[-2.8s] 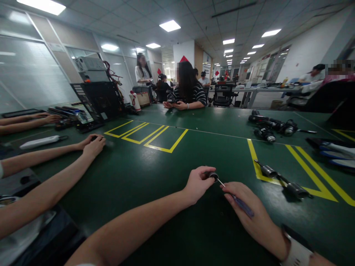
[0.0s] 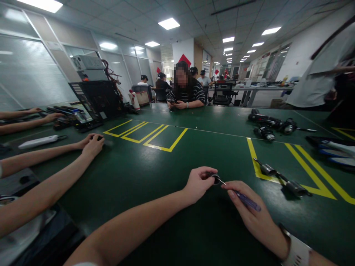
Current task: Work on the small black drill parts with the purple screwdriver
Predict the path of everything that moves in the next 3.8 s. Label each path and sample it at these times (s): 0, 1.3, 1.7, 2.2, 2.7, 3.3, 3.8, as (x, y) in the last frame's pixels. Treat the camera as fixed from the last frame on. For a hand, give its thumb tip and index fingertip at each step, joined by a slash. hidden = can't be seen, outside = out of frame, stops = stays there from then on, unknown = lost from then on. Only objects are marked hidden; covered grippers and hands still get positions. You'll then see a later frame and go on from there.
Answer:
small black cylindrical drill part: (214, 179) (212, 177) (208, 169) (210, 158) (208, 162) (210, 165) (211, 166)
purple screwdriver: (239, 195) (233, 198) (236, 192) (234, 181) (235, 169) (235, 171) (236, 174)
left hand: (216, 179)/(219, 171) (213, 178)/(218, 170) (211, 179)/(212, 161) (220, 164)/(211, 157) (218, 166)/(212, 165) (218, 166)/(212, 168) (219, 166)/(213, 169)
right hand: (230, 193)/(223, 189) (226, 198)/(218, 189) (230, 195)/(223, 186) (229, 175)/(221, 182) (230, 164)/(227, 166) (228, 167)/(225, 172) (227, 169)/(225, 174)

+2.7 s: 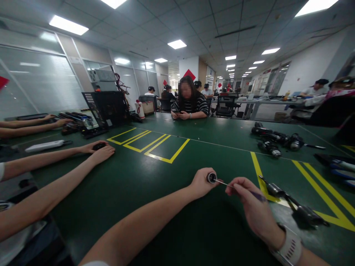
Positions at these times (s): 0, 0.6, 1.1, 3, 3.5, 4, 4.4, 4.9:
purple screwdriver: (240, 189) (240, 192) (241, 194) hidden hidden (267, 223) (243, 194) (243, 194)
right hand: (234, 183)/(231, 185) (233, 186)/(230, 191) (231, 188)/(229, 194) unknown

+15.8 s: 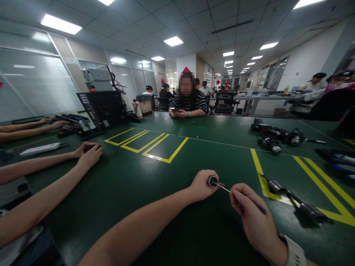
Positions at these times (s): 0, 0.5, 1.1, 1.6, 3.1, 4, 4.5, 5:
purple screwdriver: (239, 197) (237, 194) (237, 194) (237, 196) (235, 195) (232, 200) (243, 188) (235, 192)
left hand: (224, 187)/(216, 186) (222, 186)/(216, 184) (222, 186)/(216, 185) (224, 186)/(216, 185) (223, 184)/(215, 183) (220, 181)/(213, 182) (223, 187)/(217, 181) (223, 191)/(219, 187)
right hand: (232, 190)/(230, 198) (231, 186)/(228, 191) (233, 187)/(229, 192) (231, 188)/(228, 196) (231, 189)/(227, 195) (222, 195)/(220, 202) (234, 184)/(230, 191) (226, 188)/(225, 192)

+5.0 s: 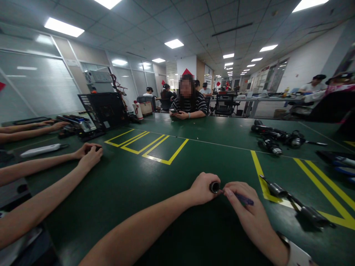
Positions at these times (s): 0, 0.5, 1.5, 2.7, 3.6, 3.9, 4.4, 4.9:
purple screwdriver: (235, 195) (238, 189) (237, 193) (239, 190) stops
left hand: (223, 194)/(219, 190) (219, 189)/(216, 187) (220, 185)/(215, 183) (223, 193)/(219, 189) (223, 195)/(220, 191) (223, 194)/(219, 190) (223, 192)/(219, 188) (223, 195)/(219, 190)
right hand: (226, 190)/(225, 195) (232, 183)/(228, 185) (228, 190)/(223, 186) (231, 184)/(228, 186) (231, 184)/(228, 188) (234, 181)/(231, 184) (230, 186)/(227, 187) (235, 181)/(231, 184)

